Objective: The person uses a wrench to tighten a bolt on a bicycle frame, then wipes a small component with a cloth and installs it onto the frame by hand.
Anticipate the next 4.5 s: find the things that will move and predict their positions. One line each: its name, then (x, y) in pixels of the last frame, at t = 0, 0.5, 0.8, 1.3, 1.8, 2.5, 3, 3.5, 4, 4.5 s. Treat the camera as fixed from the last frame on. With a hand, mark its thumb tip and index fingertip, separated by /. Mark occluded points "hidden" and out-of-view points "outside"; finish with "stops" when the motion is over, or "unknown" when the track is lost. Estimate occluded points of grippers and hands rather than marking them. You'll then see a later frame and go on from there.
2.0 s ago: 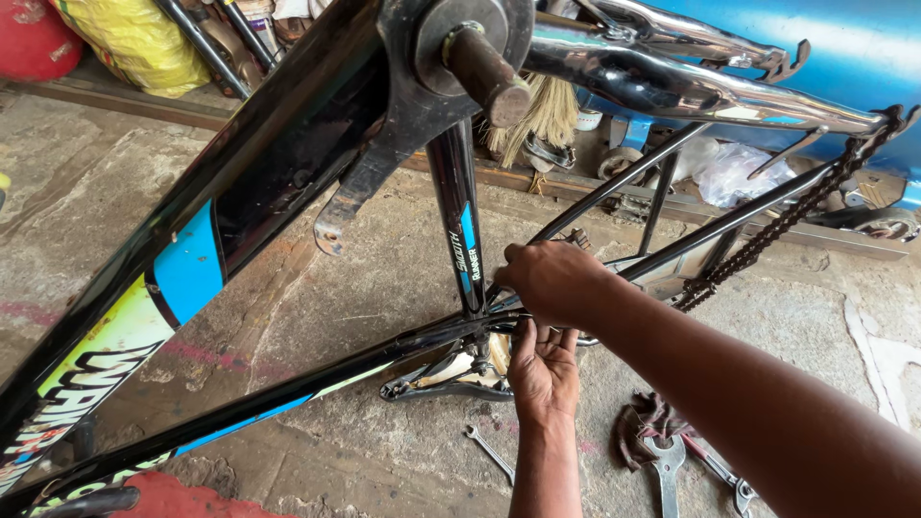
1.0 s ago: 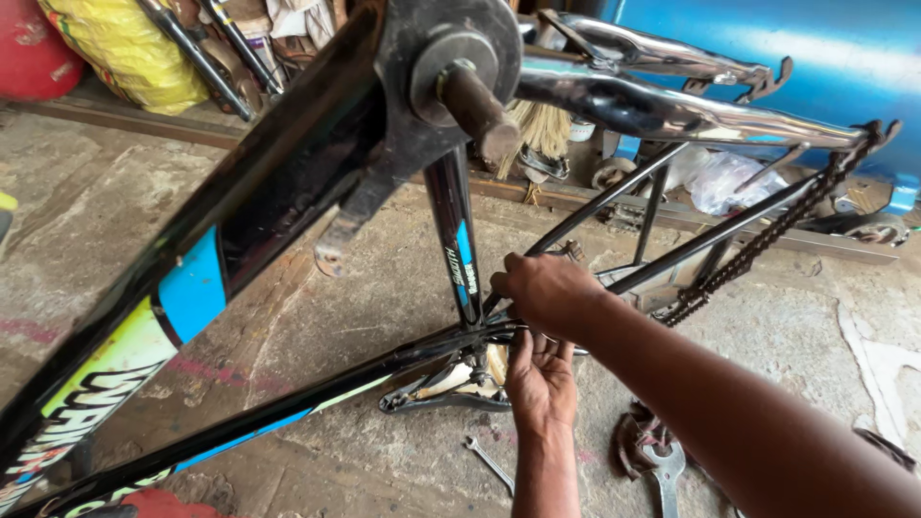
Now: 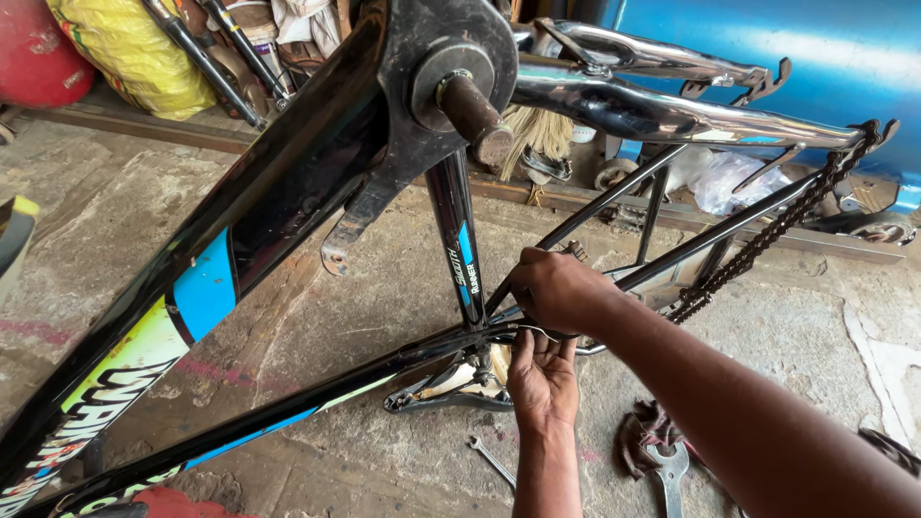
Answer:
small silver wrench: (494, 462) (494, 462) (494, 462) hidden hidden (644, 320) (530, 350) (549, 334) (522, 336) (514, 333)
left hand: (522, 330)/(532, 315) (521, 330)/(531, 315) (522, 331)/(532, 321) (525, 325)/(536, 325) (518, 325)/(536, 325) (507, 350)/(519, 360) (499, 247)/(493, 250) (535, 267)/(537, 286) (531, 264)/(534, 278) (531, 265)/(534, 277)
right hand: (521, 302)/(512, 292) (517, 306)/(517, 287) (600, 353)/(608, 356) (518, 486)/(522, 472) (525, 474)/(529, 451) (641, 339)/(611, 335) (537, 363)/(532, 358) (563, 347)/(555, 343) (516, 350)/(510, 364) (502, 342)/(496, 359)

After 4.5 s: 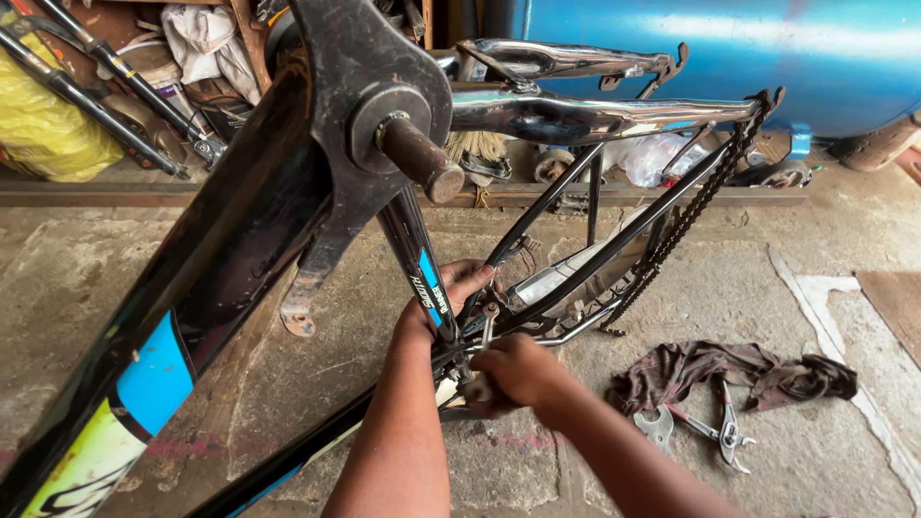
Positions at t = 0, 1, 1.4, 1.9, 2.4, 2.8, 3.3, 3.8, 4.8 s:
small silver wrench: (486, 340) (507, 325) (493, 330) (508, 315) (515, 307) (490, 327) (510, 313) (510, 319) (504, 327)
right hand: (477, 351)/(474, 369) (531, 327)/(525, 335) (497, 345)/(495, 358) (513, 322)/(527, 335) (534, 317)/(530, 313) (497, 338)/(500, 330) (526, 323)/(533, 329) (514, 328)/(524, 349) (513, 325)/(527, 350)

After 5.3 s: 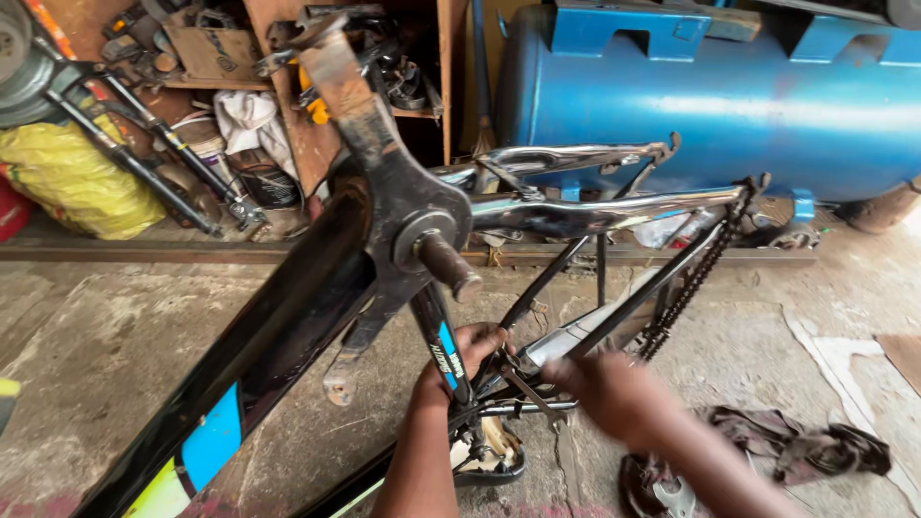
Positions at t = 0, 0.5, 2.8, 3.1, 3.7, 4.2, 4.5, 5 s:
small silver wrench: (531, 394) (516, 399) hidden hidden (534, 397) (523, 406) (509, 424) (537, 394)
left hand: (506, 330)/(511, 347) (507, 331)/(514, 344) (451, 384)/(434, 361) (420, 343)/(416, 353) (498, 323)/(501, 327) (510, 333)/(513, 351) stops
right hand: (585, 380)/(600, 382) (515, 427)/(509, 446) outside (632, 358)/(634, 338) (556, 411)/(559, 431) (536, 443)/(526, 451) (502, 450)/(496, 478) (554, 403)/(558, 426)

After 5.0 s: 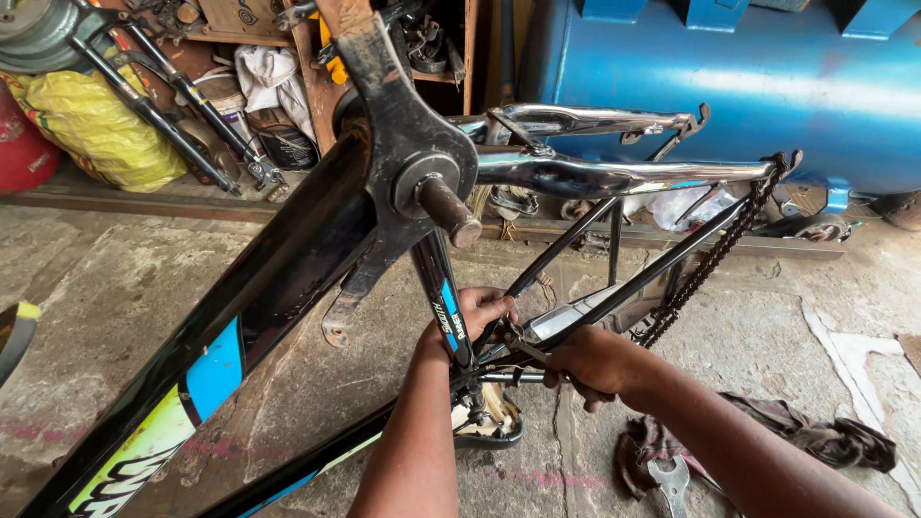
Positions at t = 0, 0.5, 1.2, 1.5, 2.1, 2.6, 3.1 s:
small silver wrench: (534, 353) (533, 352) (529, 347) (514, 368) (565, 460) (558, 488) (558, 488)
left hand: (513, 298)/(514, 317) (517, 299)/(514, 321) (517, 297)/(515, 319) (512, 302)/(512, 319) (431, 348)/(428, 340) (384, 436)/(362, 403) outside
right hand: (550, 364)/(554, 386) (556, 359)/(565, 390) (546, 361)/(541, 387) (508, 382)/(498, 410) (566, 475)/(574, 479) (511, 401)/(502, 391) outside

